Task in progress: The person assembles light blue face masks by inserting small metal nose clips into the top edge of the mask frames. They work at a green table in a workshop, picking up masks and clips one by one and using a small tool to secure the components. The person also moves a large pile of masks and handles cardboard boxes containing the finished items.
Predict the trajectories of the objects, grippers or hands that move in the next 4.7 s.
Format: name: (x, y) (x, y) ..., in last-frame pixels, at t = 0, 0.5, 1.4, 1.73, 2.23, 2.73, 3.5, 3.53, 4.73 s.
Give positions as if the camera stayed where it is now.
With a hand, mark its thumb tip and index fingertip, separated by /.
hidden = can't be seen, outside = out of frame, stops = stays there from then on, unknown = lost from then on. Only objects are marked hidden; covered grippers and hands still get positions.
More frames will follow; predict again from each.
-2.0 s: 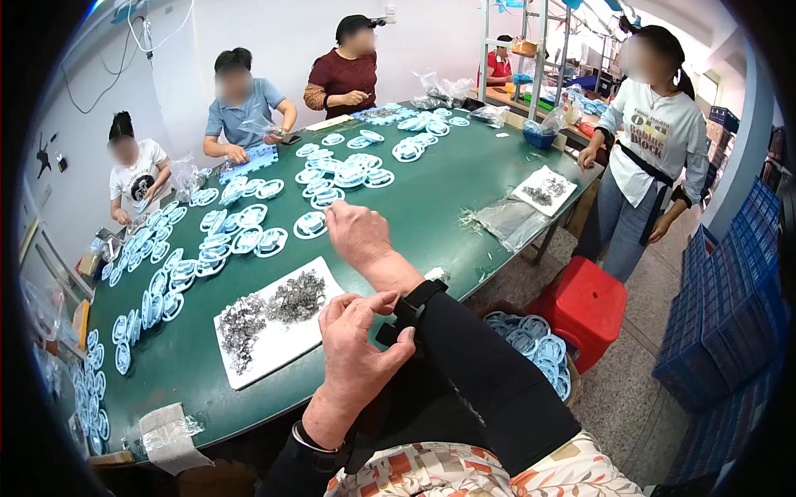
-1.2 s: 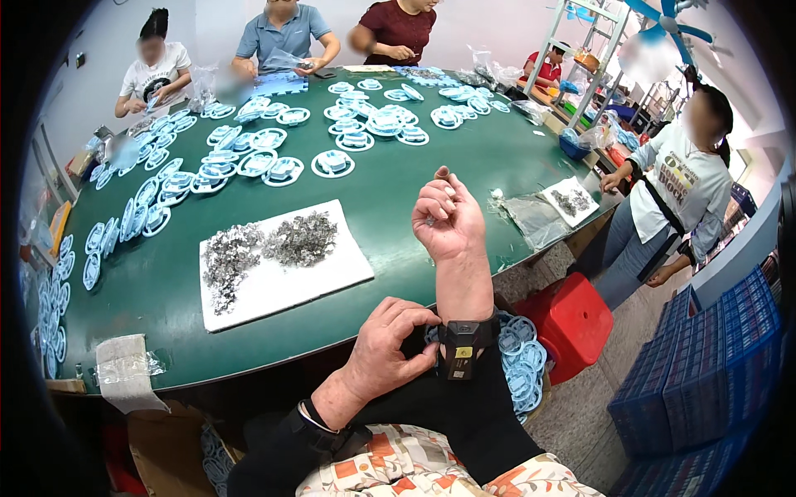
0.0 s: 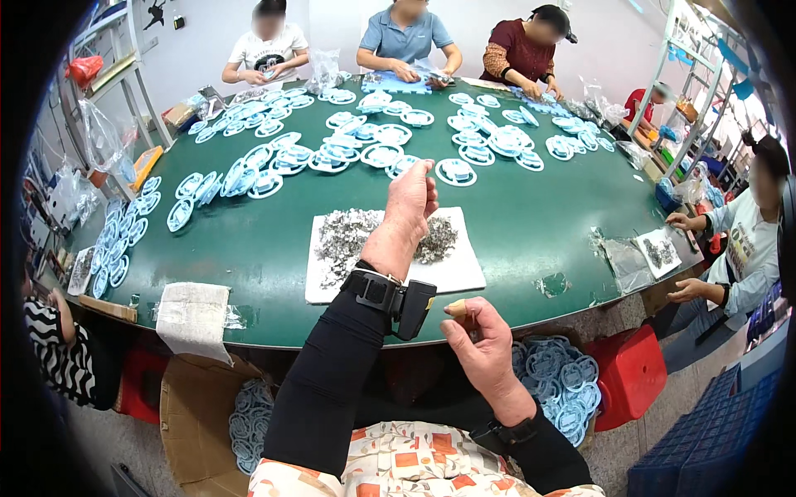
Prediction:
left hand: (430, 165)/(433, 170) (476, 197)/(470, 195) (360, 371)/(352, 378) (343, 386)/(339, 396) (349, 389)/(342, 399) (358, 391)/(353, 401) (353, 386)/(349, 396) (352, 384)/(348, 395) (344, 393)/(341, 404)
right hand: (442, 324)/(448, 314) (411, 287)/(427, 270) (510, 391)/(508, 396) (520, 355)/(518, 359) (518, 367)/(513, 369) (501, 461)/(499, 464) outside outside (508, 419)/(493, 423)

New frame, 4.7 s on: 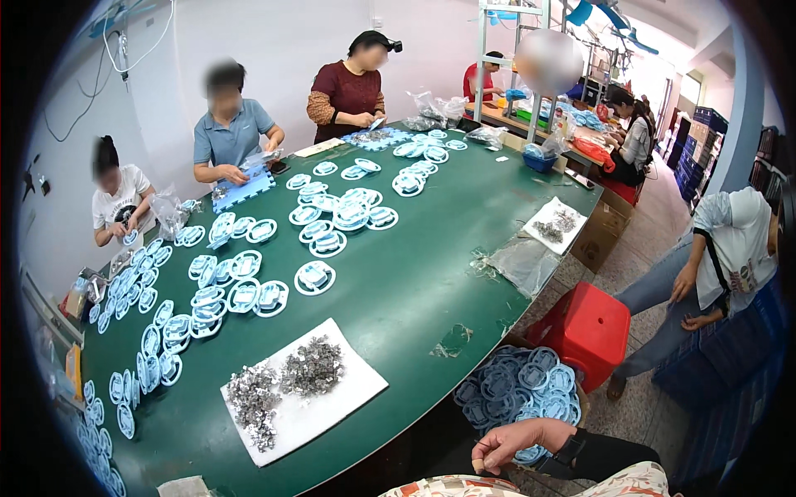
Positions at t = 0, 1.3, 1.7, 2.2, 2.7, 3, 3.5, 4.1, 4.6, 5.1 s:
light blue round plastic frame: (244, 294) (244, 294) (239, 295) (241, 306) (315, 410) (342, 458) (333, 463) (325, 458) (333, 457) (344, 456)
small thin metal tool: hidden hidden hidden hidden (363, 372) (342, 385) (314, 402) (314, 430) (317, 420) (329, 407)
left hand: outside (285, 492)/(275, 492) (245, 313)/(244, 296) (233, 306)/(242, 301) (297, 406)/(314, 395) (328, 447)/(342, 439) (325, 444)/(338, 440) (318, 434)/(319, 429) (307, 426)/(314, 424) (320, 426)/(324, 426)
right hand: (484, 465)/(476, 471) (444, 378)/(443, 405) (390, 362)/(391, 378) (393, 360)/(392, 376) (345, 394)/(342, 394) (379, 417)/(374, 415) (321, 400)/(315, 396) (325, 430)/(322, 422) (329, 428)/(336, 421) (339, 426)/(347, 425)

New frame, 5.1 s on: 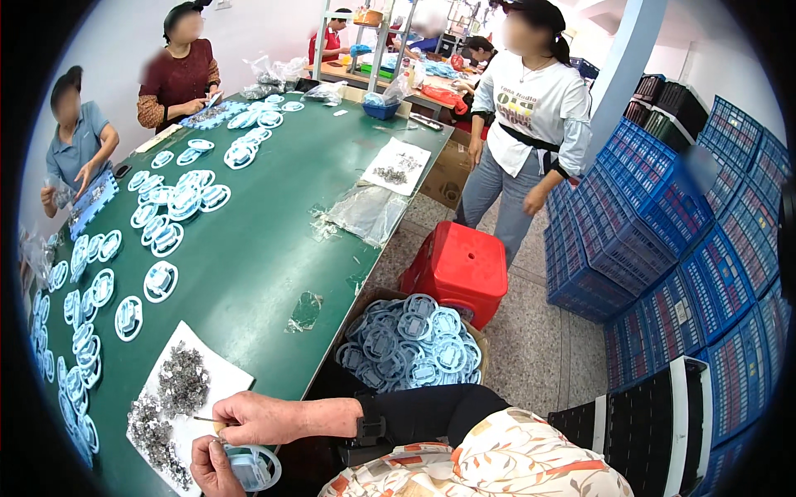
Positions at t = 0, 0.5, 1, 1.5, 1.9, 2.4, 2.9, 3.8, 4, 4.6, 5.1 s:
light blue round plastic frame: (250, 468) (219, 455) (204, 458) (171, 437) (191, 460) (202, 454) (205, 452) (211, 451) (211, 451) (207, 454) (231, 464)
small thin metal tool: (209, 420) (224, 421) (241, 421) (234, 413) (255, 423) (246, 414) (237, 406) (229, 410) (232, 414) (232, 395) (232, 412)
small metal clip: hidden hidden hidden (237, 439) (251, 443) (228, 419) (224, 413) hidden hidden hidden hidden
left hand: (215, 444)/(220, 441) (199, 444)/(205, 435) (201, 438)/(207, 430) (179, 439)/(173, 425) (217, 447)/(202, 421) (225, 441)/(205, 416) (220, 435)/(209, 418) (223, 431)/(212, 418) (221, 431)/(212, 418) (216, 439)/(210, 420) (243, 453)/(220, 417)
right hand: (227, 438)/(235, 435) (238, 414)/(243, 415) (233, 429)/(233, 425) (239, 432)/(241, 433) (252, 437)/(254, 434) (234, 418)/(232, 414) (233, 414)/(228, 409) (242, 416)/(216, 403) (248, 415)/(218, 407) (236, 411)/(229, 403) (241, 425)/(250, 429)

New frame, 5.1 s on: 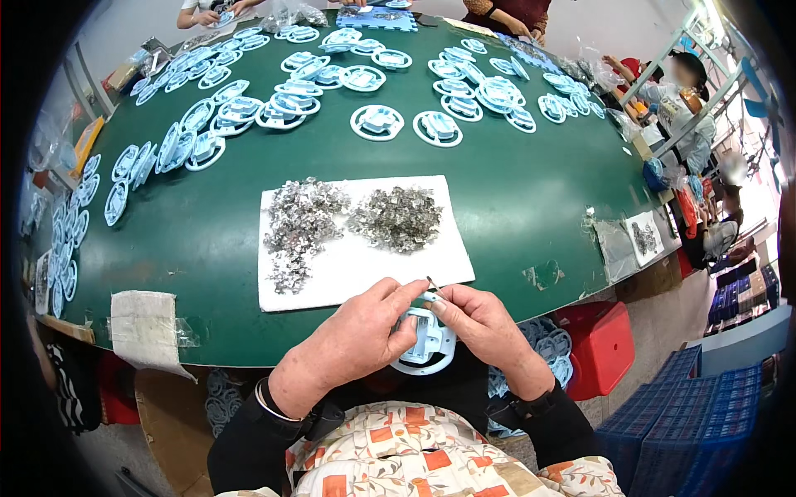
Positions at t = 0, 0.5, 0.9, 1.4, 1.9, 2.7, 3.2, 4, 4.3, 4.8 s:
light blue round plastic frame: (419, 335) (381, 312) (379, 311) (432, 320) (367, 338) (367, 353) (314, 341) (351, 328) (332, 301) (368, 302)
small thin metal tool: (435, 287) (448, 292) (409, 334) (399, 302) (390, 271) (357, 292) (334, 308) (396, 257) (396, 266) (414, 284)
left hand: (406, 326)/(422, 281) (378, 288)/(414, 278) (381, 299)/(418, 283) (404, 319)/(403, 286) (356, 305)/(365, 307) (346, 316)/(354, 323) (312, 285)/(318, 276) (334, 293)/(343, 274) (327, 298)/(321, 259) (357, 301)/(351, 270)
right hand: (434, 305)/(427, 313) (443, 307)/(428, 288) (408, 336)/(397, 301) (444, 341)/(441, 317) (387, 278)/(382, 262) (331, 275)/(331, 265) (353, 306)/(368, 298) (395, 293)/(402, 296) (407, 294)/(412, 297) (402, 294)/(404, 290)

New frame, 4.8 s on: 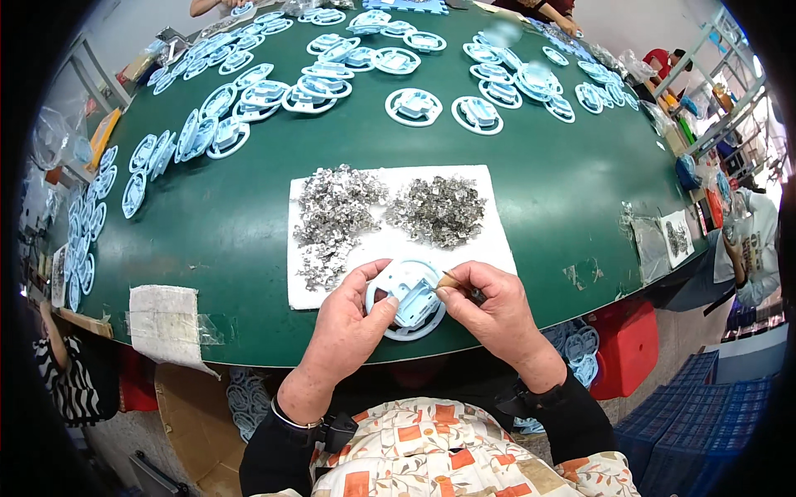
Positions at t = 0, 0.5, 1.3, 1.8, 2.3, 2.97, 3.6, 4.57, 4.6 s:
light blue round plastic frame: (407, 299) (407, 294) (415, 302) (414, 302) (415, 304) (417, 306) (445, 337) (417, 335) (417, 338)
small thin metal tool: (458, 282) (468, 269) (448, 268) (448, 277) hidden hidden (476, 277) (431, 341) (430, 343)
left hand: (395, 299)/(389, 265) (382, 294)/(390, 271) (417, 297)/(413, 274) (418, 294)/(414, 272) (417, 293)/(415, 274) (417, 297)/(413, 274) (434, 323)/(439, 287) (416, 328)/(451, 303) (418, 328)/(451, 305)
right hand: (444, 293)/(446, 288) (451, 291)/(449, 286) (440, 284)/(447, 276) (449, 283)/(445, 268) (466, 306)/(438, 276) (474, 306)/(447, 280) (475, 304)/(457, 304) (443, 330)/(445, 308) (442, 328)/(447, 306)

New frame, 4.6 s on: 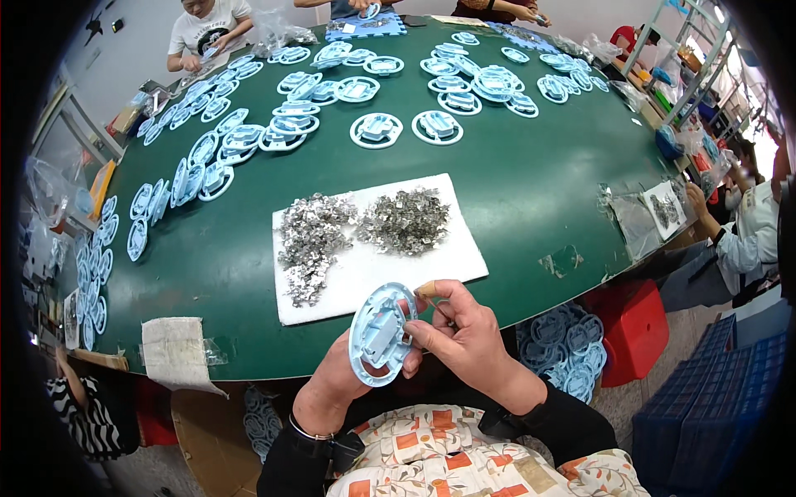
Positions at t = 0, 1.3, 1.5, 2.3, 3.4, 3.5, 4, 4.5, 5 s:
light blue round plastic frame: (382, 334) (498, 351) stops
left hand: (387, 328)/(421, 306) (545, 297)/(550, 277) (565, 274)/(561, 236) (572, 261)/(577, 240) (556, 260)/(552, 254) (556, 271)/(557, 264) (556, 327)/(571, 317) (557, 330)/(596, 277) (540, 351)/(609, 299)
right hand: (414, 327)/(417, 307) (488, 124)/(488, 126) (481, 121)/(482, 123) (444, 154)/(447, 155) (379, 252)/(386, 243) (382, 252)/(390, 243) (383, 264)/(390, 251) (398, 258)/(403, 245) (513, 123)/(495, 149)

